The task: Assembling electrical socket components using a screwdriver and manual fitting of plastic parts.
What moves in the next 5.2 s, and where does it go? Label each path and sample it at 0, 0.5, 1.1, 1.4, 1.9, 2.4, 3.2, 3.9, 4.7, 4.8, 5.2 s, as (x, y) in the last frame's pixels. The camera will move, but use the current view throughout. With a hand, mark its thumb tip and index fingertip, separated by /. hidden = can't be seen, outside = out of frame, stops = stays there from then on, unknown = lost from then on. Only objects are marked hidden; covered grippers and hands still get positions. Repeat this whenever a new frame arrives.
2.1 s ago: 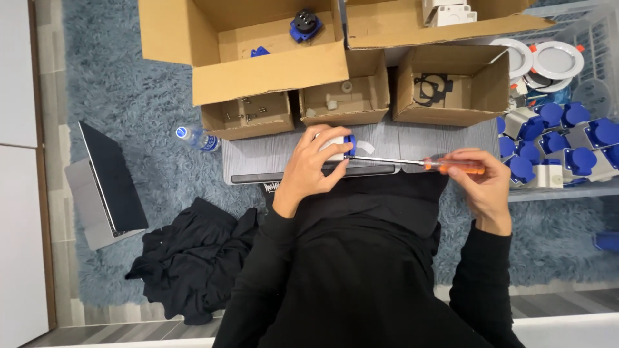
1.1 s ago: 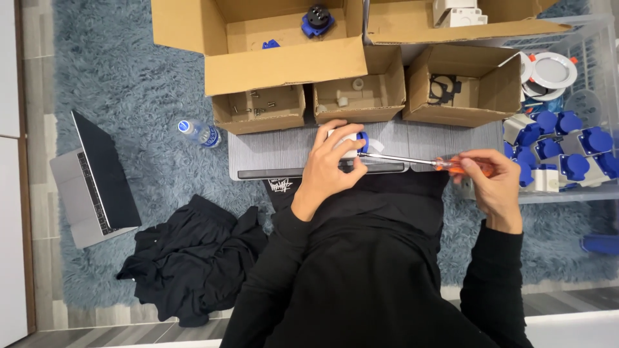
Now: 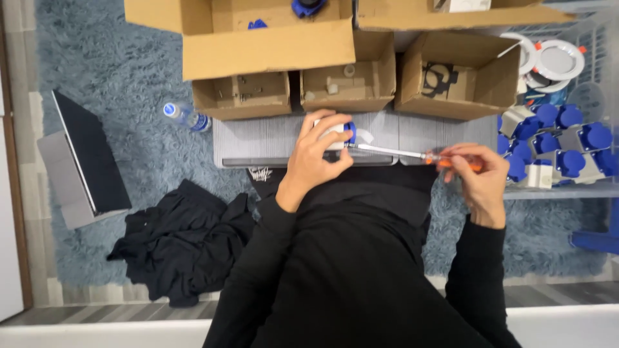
orange-handled screwdriver: (422, 156) (417, 154) (417, 155) (419, 153) (432, 152) (456, 138) (444, 150) (433, 152) (426, 153) stops
small metal screw: hidden hidden (350, 144) (351, 143) (359, 139) (262, 84) hidden hidden hidden hidden hidden
left hand: (346, 147)/(352, 135) (344, 148)/(349, 137) (344, 149)/(348, 139) (346, 148)/(350, 138) (351, 144)/(355, 137) (261, 87)/(252, 91) (360, 154)/(353, 124) (355, 150)/(358, 133) stops
right hand: (455, 156)/(456, 150) (451, 160)/(453, 154) (450, 161)/(452, 151) (448, 170)/(459, 158) (462, 171)/(476, 162) (500, 153)/(509, 145) (502, 153)/(506, 148) (485, 154)/(490, 148) (474, 149)/(471, 153) (467, 151)/(463, 155) (456, 164)/(466, 154)

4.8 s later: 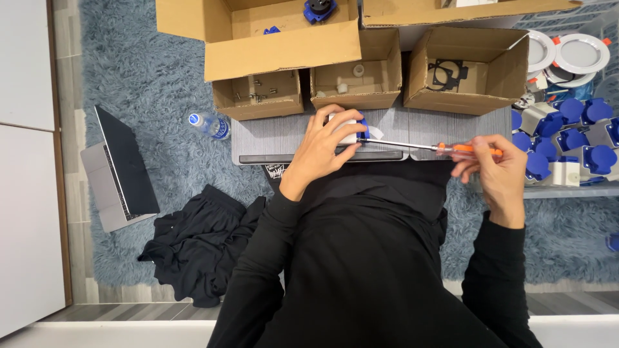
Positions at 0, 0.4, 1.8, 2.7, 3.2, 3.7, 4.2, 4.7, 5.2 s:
right hand: (476, 141)/(472, 145) (465, 155)/(475, 143) (467, 149)/(469, 138) (460, 162)/(471, 139) (463, 152)/(466, 142) (466, 140)/(460, 144) (455, 164)/(462, 138) (461, 157)/(468, 143) (461, 163)/(469, 157)

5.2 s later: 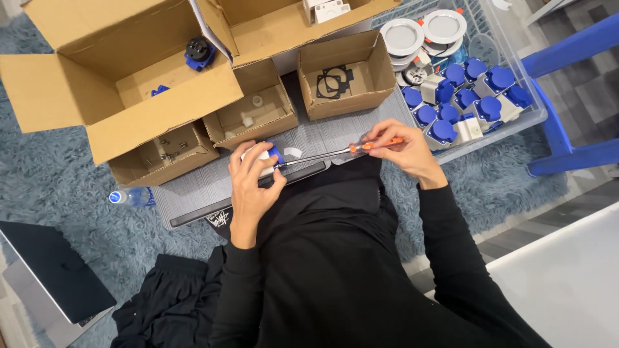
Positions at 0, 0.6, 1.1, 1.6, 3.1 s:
orange-handled screwdriver: (342, 151) (347, 147) (352, 134) (341, 136) (330, 137)
small metal screw: (277, 166) (276, 164) (222, 161) hidden hidden
left hand: (277, 168)/(279, 160) (277, 168)/(276, 161) (217, 168)/(216, 162) (231, 169)/(222, 162) (282, 182)/(269, 155)
right hand: (368, 151)/(372, 144) (371, 152)/(383, 146) (380, 140)/(390, 131) (366, 141)/(371, 128) (288, 159)/(276, 149)

